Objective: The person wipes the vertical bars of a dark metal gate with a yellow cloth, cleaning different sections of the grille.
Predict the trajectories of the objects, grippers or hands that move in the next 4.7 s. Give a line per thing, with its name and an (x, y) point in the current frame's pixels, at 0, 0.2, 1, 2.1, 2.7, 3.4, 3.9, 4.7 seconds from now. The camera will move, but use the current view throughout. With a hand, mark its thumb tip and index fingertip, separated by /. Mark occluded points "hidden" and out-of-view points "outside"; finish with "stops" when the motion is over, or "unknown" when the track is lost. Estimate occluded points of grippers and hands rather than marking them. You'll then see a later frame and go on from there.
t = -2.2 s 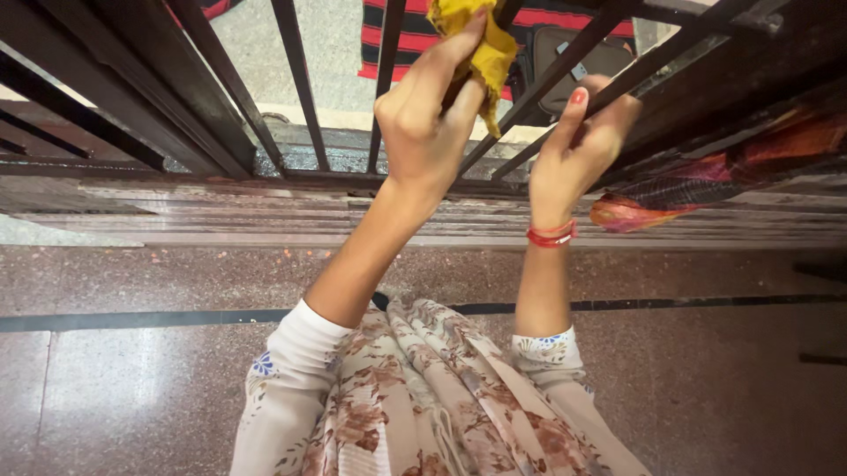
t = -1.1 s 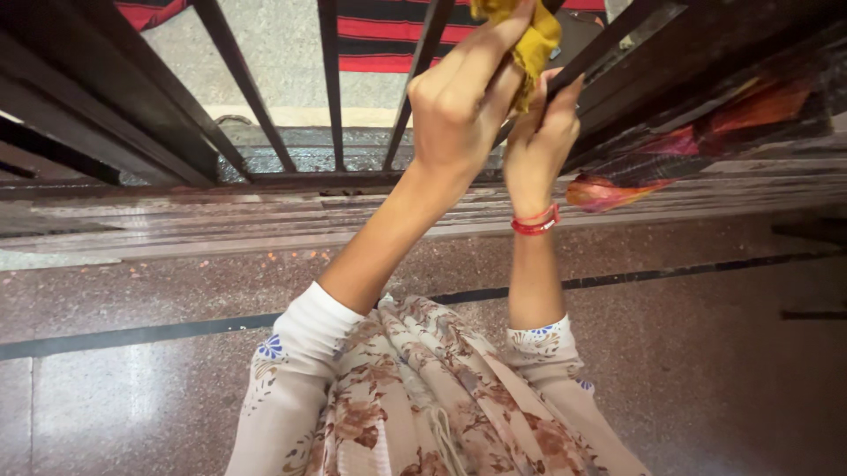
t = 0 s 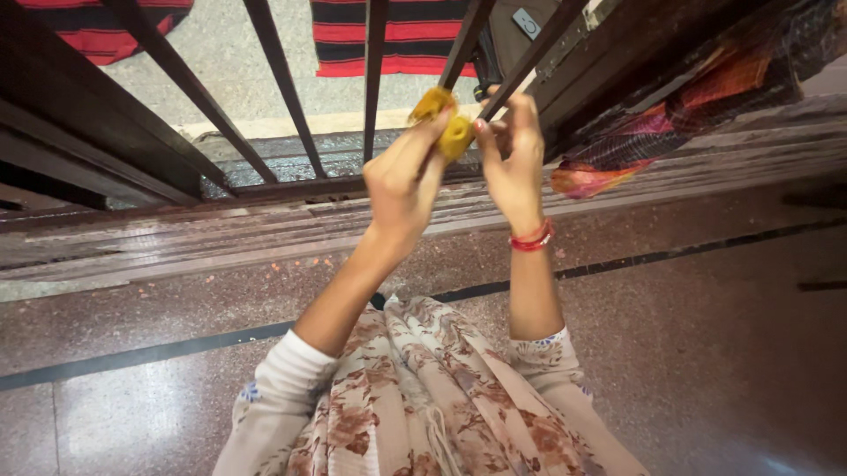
yellow cloth: (443, 123) (524, 44) (486, 124) (595, 66) (493, 163) (358, 217) (377, 128) (298, 208)
left hand: (434, 149)/(439, 114) (513, 91)/(522, 38) (477, 143)/(484, 100) (572, 103)/(600, 42) (484, 181)/(495, 158) (341, 227)/(334, 201) (364, 151)/(355, 96) (280, 212)/(270, 190)
right hand: (478, 121)/(492, 89) (467, 152)/(488, 117) (478, 209)/(485, 181) (434, 315)/(430, 292) (430, 315)/(430, 290) (552, 20)/outside (544, 31)/outside (548, 30)/(522, 40)

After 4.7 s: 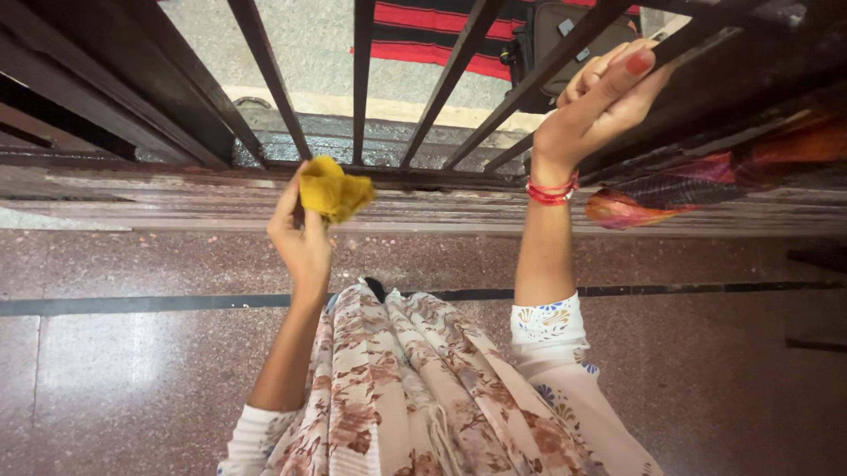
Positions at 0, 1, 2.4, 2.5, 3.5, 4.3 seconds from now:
yellow cloth: (333, 190) (322, 162) (382, 166) (387, 160) (463, 184) (504, 180)
left hand: (315, 192)/(308, 167) (329, 190)/(328, 157) (382, 201)/(380, 166) (393, 203)/(387, 160) (461, 228)/(461, 190) (528, 228)/(528, 186)
right hand: (651, 60)/(613, 63) (643, 64)/(607, 69) (646, 69)/(609, 77) (651, 69)/(611, 79) (653, 66)/(615, 62) (651, 60)/(622, 41)

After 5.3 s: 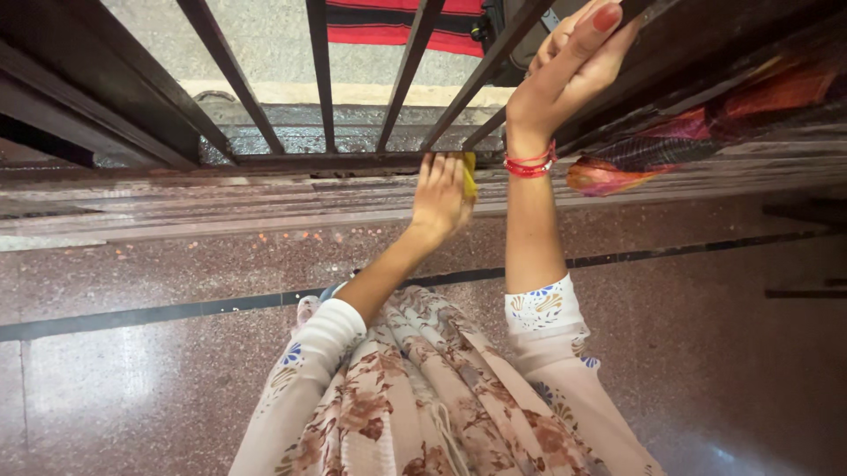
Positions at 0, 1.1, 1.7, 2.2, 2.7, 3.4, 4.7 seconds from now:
yellow cloth: (466, 173) (310, 153) (239, 145) (248, 155) (157, 56) (201, 107) (274, 141)
left hand: (470, 199)/(456, 156) (321, 171)/(273, 158) (276, 176)/(263, 136) (244, 175)/(212, 135) (164, 101)/(144, 37) (179, 103)/(132, 47) (270, 164)/(253, 129)
right hand: (615, 23)/(579, 22) (620, 32)/(582, 45) (623, 27)/(585, 45) (621, 27)/(583, 42) (626, 24)/(588, 41) (630, 33)/(589, 52) (622, 28)/(583, 44)

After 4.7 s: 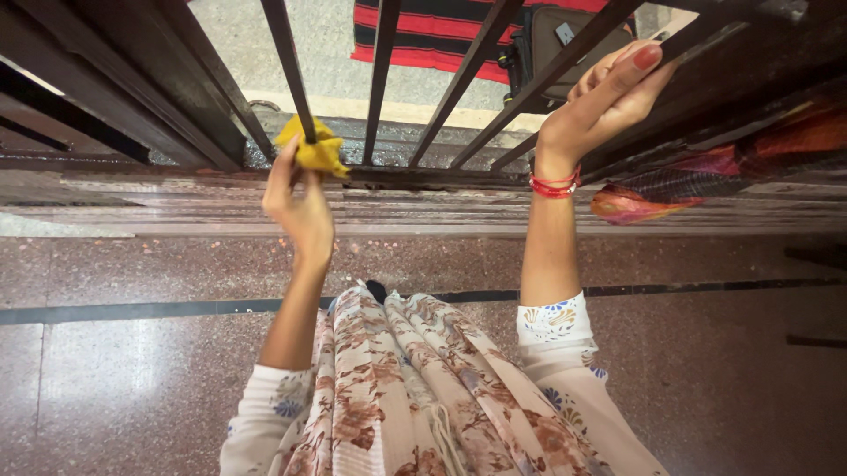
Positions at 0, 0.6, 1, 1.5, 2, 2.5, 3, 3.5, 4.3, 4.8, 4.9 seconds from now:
yellow cloth: (312, 145) (390, 55) (408, 79) (387, 150) (425, 108) (493, 70) (450, 122) (414, 133) (538, 75) (503, 109) (501, 114)
left hand: (306, 167)/(295, 133) (366, 36)/outside (380, 76)/(382, 14) (371, 157)/(374, 119) (418, 123)/(417, 73) (481, 65)/(480, 11) (437, 127)/(441, 77) (405, 144)/(411, 107) (526, 80)/(550, 27) (499, 113)/(516, 72) (493, 119)/(512, 77)
right hand: (656, 60)/(616, 73) (658, 55)/(620, 60) (663, 56)/(624, 63) (662, 54)/(620, 64) (663, 56)/(620, 67) (657, 58)/(618, 64) (650, 61)/(611, 65) (667, 86)/(607, 70) (654, 94)/(603, 63) (657, 87)/(603, 61) (658, 88)/(604, 60)

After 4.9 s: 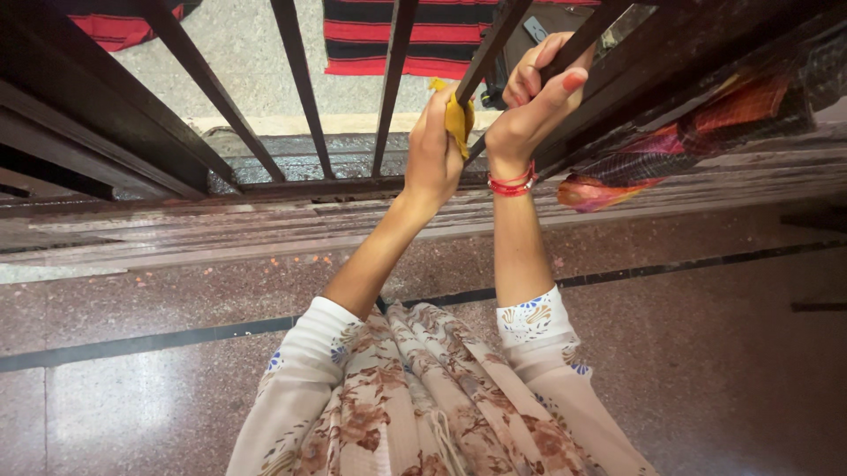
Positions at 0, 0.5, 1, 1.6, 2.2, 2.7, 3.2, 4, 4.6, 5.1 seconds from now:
yellow cloth: (457, 119) (427, 152) (442, 179) (501, 196) (587, 59) (559, 90) (523, 131) (620, 100) (546, 135) (515, 147)
left hand: (451, 125)/(461, 83) (419, 167)/(429, 127) (447, 237)/(458, 182) (488, 271)/(496, 250) (401, 290)/(410, 268) (293, 419)/(279, 397) (322, 414)/(311, 394) (319, 414)/(315, 393) (321, 414)/(319, 393) (322, 416)/(322, 394)
right hand: (589, 78)/(542, 58) (586, 70)/(539, 53) (426, 241)/(452, 199) (477, 211)/(530, 183) (592, 51)/(649, 25) (566, 83)/(573, 62) (525, 130)/(548, 117) (608, 108)/(658, 87) (540, 130)/(547, 124) (502, 163)/(538, 127)

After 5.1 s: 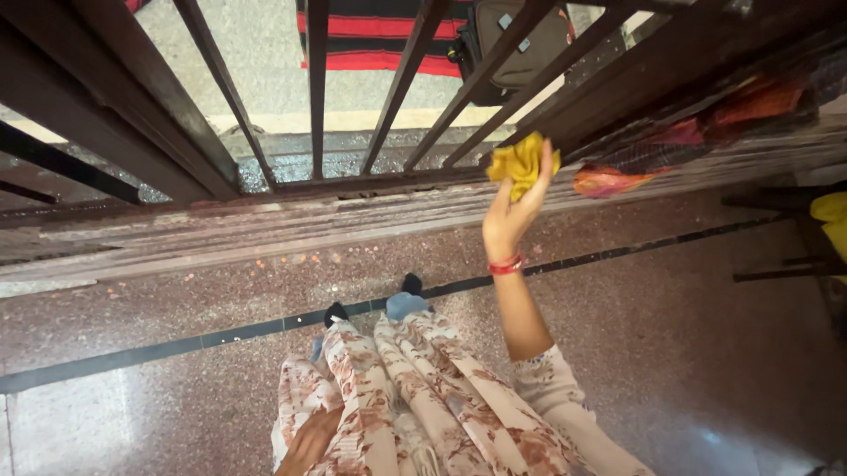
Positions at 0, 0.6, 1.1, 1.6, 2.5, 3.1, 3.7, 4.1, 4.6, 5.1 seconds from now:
yellow cloth: (523, 164) (497, 157) (445, 166) (443, 183) (413, 192) (370, 203) (305, 228) (261, 246) (352, 279) (396, 265)
left hand: (327, 435)/(325, 412) (296, 420)/(301, 394) (280, 151)/(231, 95) (253, 112)/(286, 115) (260, 118)/(288, 116) (259, 122)/(291, 110) (263, 122)/(292, 122) (264, 123)/(293, 122) (261, 126)/(285, 139) (269, 126)/(290, 141)
right hand: (509, 179)/(547, 145) (498, 158)/(511, 134) (446, 172)/(475, 139) (448, 188)/(452, 173) (415, 224)/(415, 186) (374, 235)/(361, 198) (316, 273)/(296, 243) (302, 288)/(277, 264) (366, 274)/(354, 256) (411, 284)/(385, 259)

